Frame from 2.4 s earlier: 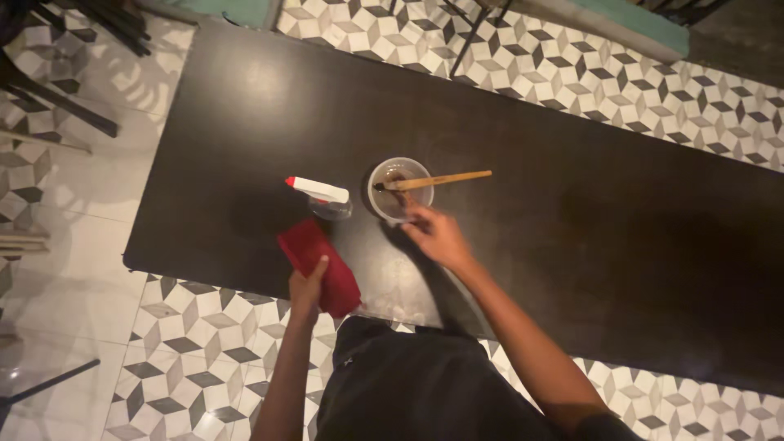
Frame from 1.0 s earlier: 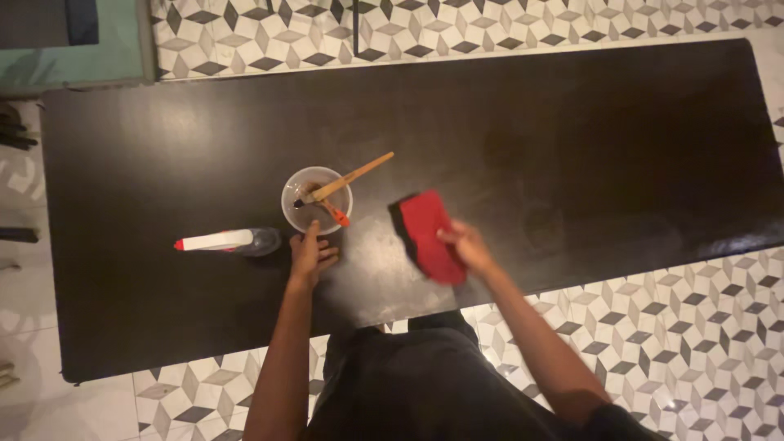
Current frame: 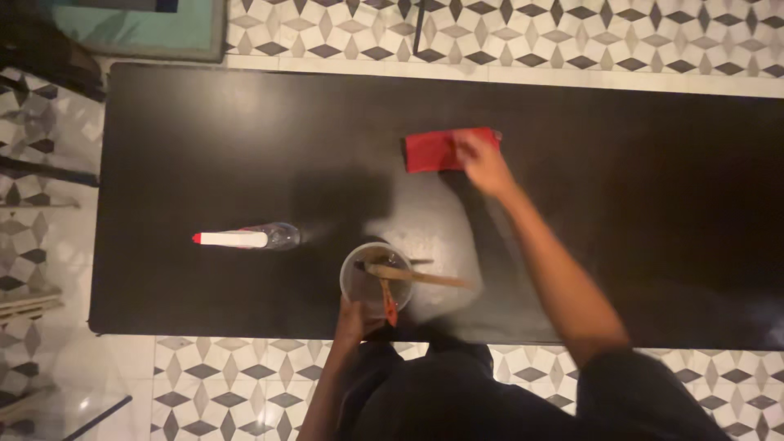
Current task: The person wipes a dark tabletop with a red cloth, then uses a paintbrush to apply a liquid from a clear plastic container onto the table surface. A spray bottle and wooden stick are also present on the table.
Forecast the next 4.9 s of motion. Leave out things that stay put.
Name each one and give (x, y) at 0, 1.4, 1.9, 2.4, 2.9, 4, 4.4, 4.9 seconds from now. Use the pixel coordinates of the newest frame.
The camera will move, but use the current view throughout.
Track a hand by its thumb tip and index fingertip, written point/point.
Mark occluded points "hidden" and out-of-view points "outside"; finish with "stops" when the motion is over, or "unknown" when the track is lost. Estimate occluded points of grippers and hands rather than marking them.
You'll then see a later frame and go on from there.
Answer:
clear plastic container: (376, 278) (392, 290) (389, 297) (393, 306) (393, 302) (380, 292) (404, 292) (482, 294)
orange-handled paintbrush: (387, 298) (408, 309) (409, 321) (410, 329) (389, 317) (443, 328) (479, 323) (630, 285)
long wooden-handled brush: (414, 276) (435, 297) (403, 294) (383, 265) (374, 261) (363, 257) (388, 254) (463, 258)
left hand: (360, 300)/(357, 285) (381, 303)/(371, 272) (384, 309)/(375, 275) (385, 318)/(378, 281) (382, 311)/(376, 279) (371, 306)/(365, 277) (390, 306)/(384, 274) (449, 310)/(437, 280)
right hand: (460, 153)/(458, 137) (451, 298)/(463, 277) (418, 284)/(427, 287) (413, 289)/(417, 268) (411, 330)/(410, 304) (467, 318)/(463, 314) (506, 318)/(495, 314) (646, 288)/(627, 283)

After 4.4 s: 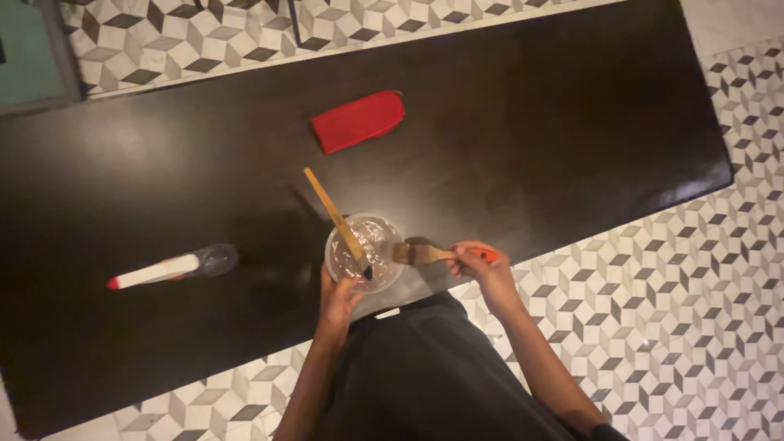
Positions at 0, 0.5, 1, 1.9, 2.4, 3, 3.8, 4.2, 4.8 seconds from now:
clear plastic container: (365, 254) (415, 239) (447, 243) (413, 263) (400, 268) (371, 275) (350, 267) (346, 269) (339, 270)
orange-handled paintbrush: (443, 254) (538, 189) (551, 138) (490, 142) (460, 145) (412, 159) (378, 149) (365, 157) (385, 213)
long wooden-handled brush: (338, 222) (385, 210) (413, 221) (374, 247) (360, 255) (332, 260) (314, 249) (309, 250) (300, 252)
left hand: (354, 278)/(339, 252) (410, 263)/(390, 242) (450, 268)/(419, 248) (417, 289)/(392, 276) (406, 294)/(379, 283) (374, 300)/(349, 286) (346, 290)/(324, 276) (343, 295)/(320, 278) (338, 300)/(324, 285)
right hand: (463, 249)/(453, 250) (565, 188)/(550, 189) (573, 134)/(560, 137) (501, 135)/(494, 137) (470, 138)/(463, 139) (421, 153)/(416, 154) (379, 143)/(377, 140) (364, 171)/(357, 158) (388, 231)/(385, 218)

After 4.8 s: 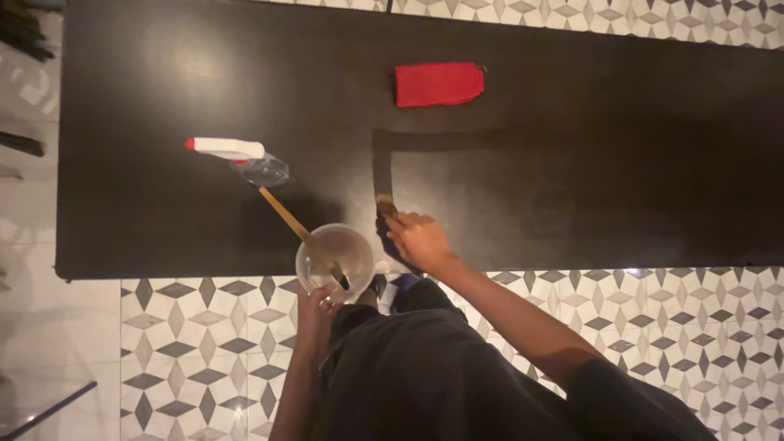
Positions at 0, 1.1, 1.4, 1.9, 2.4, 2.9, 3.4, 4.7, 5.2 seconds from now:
clear plastic container: (336, 262) (340, 279) (360, 268) (397, 272) (402, 273) (395, 273) (355, 271) (349, 266) (358, 269)
orange-handled paintbrush: (392, 219) (410, 274) (466, 259) (450, 277) (461, 280) (464, 277) (453, 217) (410, 253) (420, 292)
long wooden-handled brush: (304, 235) (308, 253) (336, 237) (388, 234) (389, 235) (392, 233) (346, 236) (337, 228) (346, 231)
left hand: (326, 291)/(319, 273) (335, 303)/(323, 284) (345, 295)/(329, 273) (386, 293)/(365, 266) (390, 295)/(370, 266) (381, 296)/(358, 273) (345, 301)/(327, 281) (341, 291)/(326, 270) (351, 294)/(338, 271)
right hand: (391, 238)/(391, 224) (414, 289)/(411, 278) (479, 266)/(471, 257) (449, 278)/(449, 270) (462, 280)/(459, 273) (467, 275)/(462, 269) (454, 221)/(451, 207) (408, 271)/(406, 254) (421, 316)/(417, 298)

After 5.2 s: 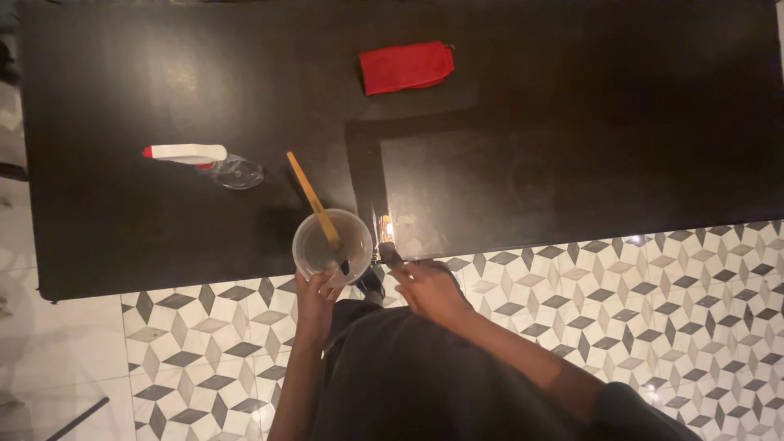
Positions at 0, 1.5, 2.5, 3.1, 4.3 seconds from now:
orange-handled paintbrush: (397, 266) (394, 217) (416, 227) (391, 161) (411, 276)
right hand: (400, 290)/(395, 272) (397, 238)/(390, 217) (424, 247)/(417, 229) (395, 179)/(384, 160) (419, 301)/(408, 279)

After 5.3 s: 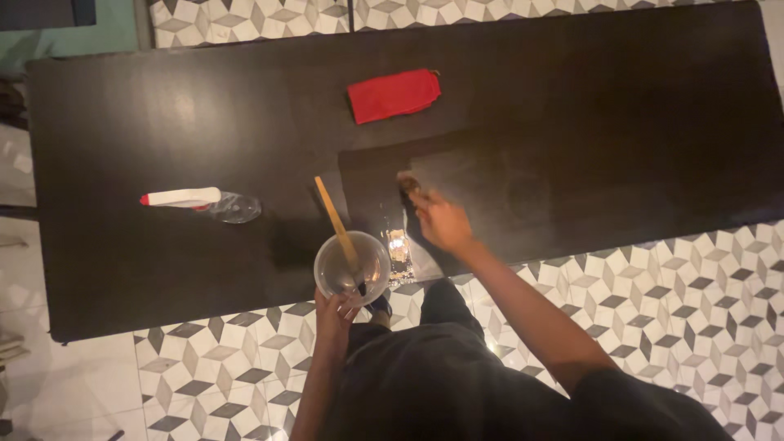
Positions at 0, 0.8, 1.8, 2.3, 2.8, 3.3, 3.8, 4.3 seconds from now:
clear plastic container: (352, 269) (363, 266) (362, 271) (361, 269) (365, 270) (368, 269) (368, 265) (402, 257)
orange-handled paintbrush: (416, 196) (437, 277) (436, 190) (436, 221) (445, 266) (452, 292) (464, 288) (510, 254)
long wooden-handled brush: (341, 233) (354, 229) (354, 234) (352, 234) (358, 233) (361, 232) (360, 229) (387, 222)
left hand: (344, 293)/(331, 274) (355, 291)/(340, 270) (353, 298)/(343, 277) (354, 294)/(342, 275) (356, 295)/(344, 275) (360, 294)/(349, 274) (359, 290)/(348, 270) (398, 283)/(382, 267)
right hand: (420, 213)/(410, 195) (443, 304)/(431, 281) (441, 209)/(429, 188) (440, 241)/(431, 223) (448, 285)/(440, 265) (459, 319)/(448, 294) (468, 305)/(461, 283) (516, 268)/(509, 250)

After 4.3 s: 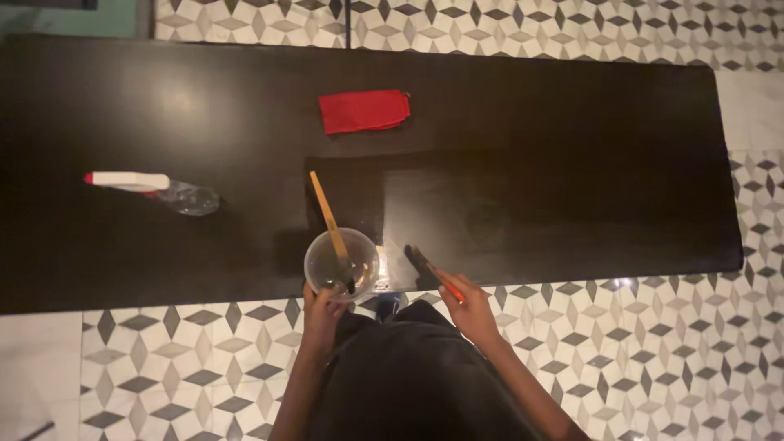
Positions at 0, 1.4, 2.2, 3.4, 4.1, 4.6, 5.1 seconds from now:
clear plastic container: (342, 265) (316, 284) (327, 287) (331, 286) (339, 285) stops
orange-handled paintbrush: (437, 274) (393, 222) (392, 297) (406, 218) (406, 298) (423, 232) (418, 202)
long wooden-handled brush: (333, 229) (296, 251) (309, 254) (313, 254) (323, 253) stops
left hand: (332, 288)/(322, 272) (323, 311)/(307, 294) (325, 313)/(312, 296) (328, 314)/(317, 298) (334, 313)/(323, 297) stops
right hand: (440, 288)/(437, 271) (397, 240)/(388, 225) (402, 322)/(389, 304) (411, 236)/(401, 217) (419, 324)/(403, 302) (433, 250)/(423, 232) (423, 218)/(414, 199)

